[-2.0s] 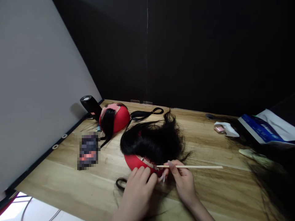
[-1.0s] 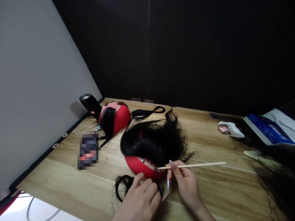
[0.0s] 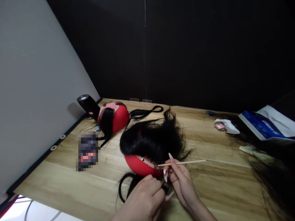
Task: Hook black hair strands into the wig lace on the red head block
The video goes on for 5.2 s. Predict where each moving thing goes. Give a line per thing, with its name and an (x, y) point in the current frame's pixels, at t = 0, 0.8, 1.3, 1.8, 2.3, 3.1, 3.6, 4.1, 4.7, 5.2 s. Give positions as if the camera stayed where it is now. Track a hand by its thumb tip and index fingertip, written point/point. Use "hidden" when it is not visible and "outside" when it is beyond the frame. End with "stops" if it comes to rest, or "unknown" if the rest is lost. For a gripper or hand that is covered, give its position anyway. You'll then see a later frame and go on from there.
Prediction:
wooden-handled ventilating hook: (182, 163) (183, 164) (217, 186) (189, 214) (216, 203) (255, 183) (227, 182) (197, 175) (198, 180) (197, 180)
loose bundle of black hair strands: (133, 182) (134, 185) (151, 191) (150, 195) (159, 201) (156, 196) (165, 189) (168, 189) stops
left hand: (166, 194)/(163, 205) (169, 203)/(163, 212) (165, 212)/(161, 217) (159, 211)/(159, 220) (147, 215)/outside (154, 210)/(148, 220) (162, 194)/(156, 199) (159, 191)/(156, 196) stops
right hand: (171, 161)/(166, 163) (171, 165)/(166, 168) (188, 168)/(180, 167) (168, 196)/(159, 194) (194, 178)/(182, 174) (229, 150)/(243, 143) (200, 163)/(188, 162) (169, 169)/(168, 174) (167, 170)/(165, 172) (167, 169)/(165, 172)

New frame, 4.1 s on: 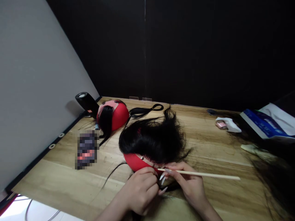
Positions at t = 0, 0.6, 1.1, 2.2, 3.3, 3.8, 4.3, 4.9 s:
wooden-handled ventilating hook: (198, 174) (199, 179) (198, 179) (196, 175) (192, 165) (195, 167) stops
loose bundle of black hair strands: (168, 188) (167, 188) (168, 188) (168, 188) (159, 191) (159, 193) (161, 192) (162, 190)
left hand: (159, 191)/(155, 195) (158, 190)/(155, 198) (158, 190)/(155, 198) (158, 190)/(154, 197) (153, 181)/(153, 186) (156, 177)/(155, 179) (153, 170)/(153, 172) (152, 181)/(154, 182)
right hand: (169, 168)/(168, 172) (167, 169)/(165, 170) (167, 168)/(165, 170) (167, 166)/(166, 169) (173, 159)/(168, 168) stops

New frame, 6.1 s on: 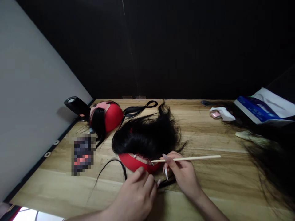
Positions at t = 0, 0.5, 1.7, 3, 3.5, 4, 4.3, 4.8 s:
wooden-handled ventilating hook: (186, 159) (183, 157) (177, 155) (179, 155) (181, 156) (179, 156) (177, 156) (181, 159)
left hand: (155, 187)/(153, 186) (163, 197)/(158, 199) (167, 198)/(161, 197) (163, 193)/(158, 196) (166, 197)/(160, 200) (166, 195)/(160, 200) (165, 195)/(160, 200) (161, 196)/(155, 199)
right hand: (164, 156)/(163, 167) (164, 153)/(160, 160) (165, 154)/(160, 158) (165, 152)/(162, 164) (163, 154)/(163, 169) (163, 151)/(163, 168) (163, 150)/(163, 165) (165, 150)/(166, 169)

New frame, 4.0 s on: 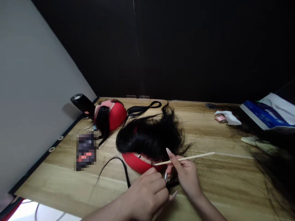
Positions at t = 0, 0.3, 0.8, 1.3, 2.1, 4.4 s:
wooden-handled ventilating hook: (184, 158) (183, 157) (187, 161) (194, 167) (203, 169) hidden
loose bundle of black hair strands: (170, 185) (170, 185) (167, 185) (165, 185) (163, 186) (133, 197)
left hand: (171, 196)/(164, 201) (171, 196)/(165, 201) (166, 197)/(159, 200) (164, 195)/(156, 199) (161, 197)/(153, 198) (128, 179)/(126, 188)
right hand: (168, 152)/(168, 170) (168, 151)/(167, 166) (170, 151)/(170, 170) (173, 158)/(165, 163) (168, 163)/(165, 167) unknown

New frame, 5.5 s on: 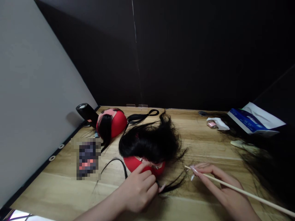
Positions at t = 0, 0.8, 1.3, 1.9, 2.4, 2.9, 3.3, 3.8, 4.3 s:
wooden-handled ventilating hook: (237, 190) (245, 196) (252, 172) (220, 139) (241, 156) (203, 163) (193, 170) (192, 178) (192, 178)
loose bundle of black hair strands: (164, 189) (168, 188) (158, 190) (153, 182) (154, 182) (164, 182) (163, 182) (132, 178) (132, 178)
left hand: (160, 186)/(152, 192) (168, 196)/(159, 195) (159, 204)/(151, 209) (159, 213)/(151, 216) (154, 199)/(147, 206) (165, 191)/(156, 191) (164, 191)/(155, 193) (163, 193)/(154, 195) (162, 195)/(153, 196)
right hand: (197, 173)/(196, 174) (202, 178)/(199, 177) (212, 165)/(211, 164) (208, 132)/(210, 131) (202, 129)/(186, 131) (172, 153)/(170, 163) (168, 163)/(165, 171) (163, 168)/(162, 171) (163, 167)/(161, 170)

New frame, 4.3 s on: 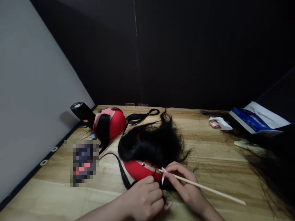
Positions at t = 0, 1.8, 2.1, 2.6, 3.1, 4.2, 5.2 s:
wooden-handled ventilating hook: (201, 186) (192, 167) (191, 163) (192, 163) (189, 161) (182, 160) (185, 161)
loose bundle of black hair strands: (134, 185) (142, 187) (162, 187) (165, 187) (152, 187) (136, 193) (148, 188)
left hand: (168, 204)/(157, 205) (161, 215)/(157, 214) (158, 180)/(158, 177) (158, 180)/(158, 172) outside (183, 214)/(169, 219) outside
right hand: (168, 173)/(166, 176) (168, 165)/(166, 172) (171, 160)/(167, 173) (171, 162)/(170, 176) (173, 160)/(165, 167) (172, 160)/(167, 164) (171, 163)/(167, 168)

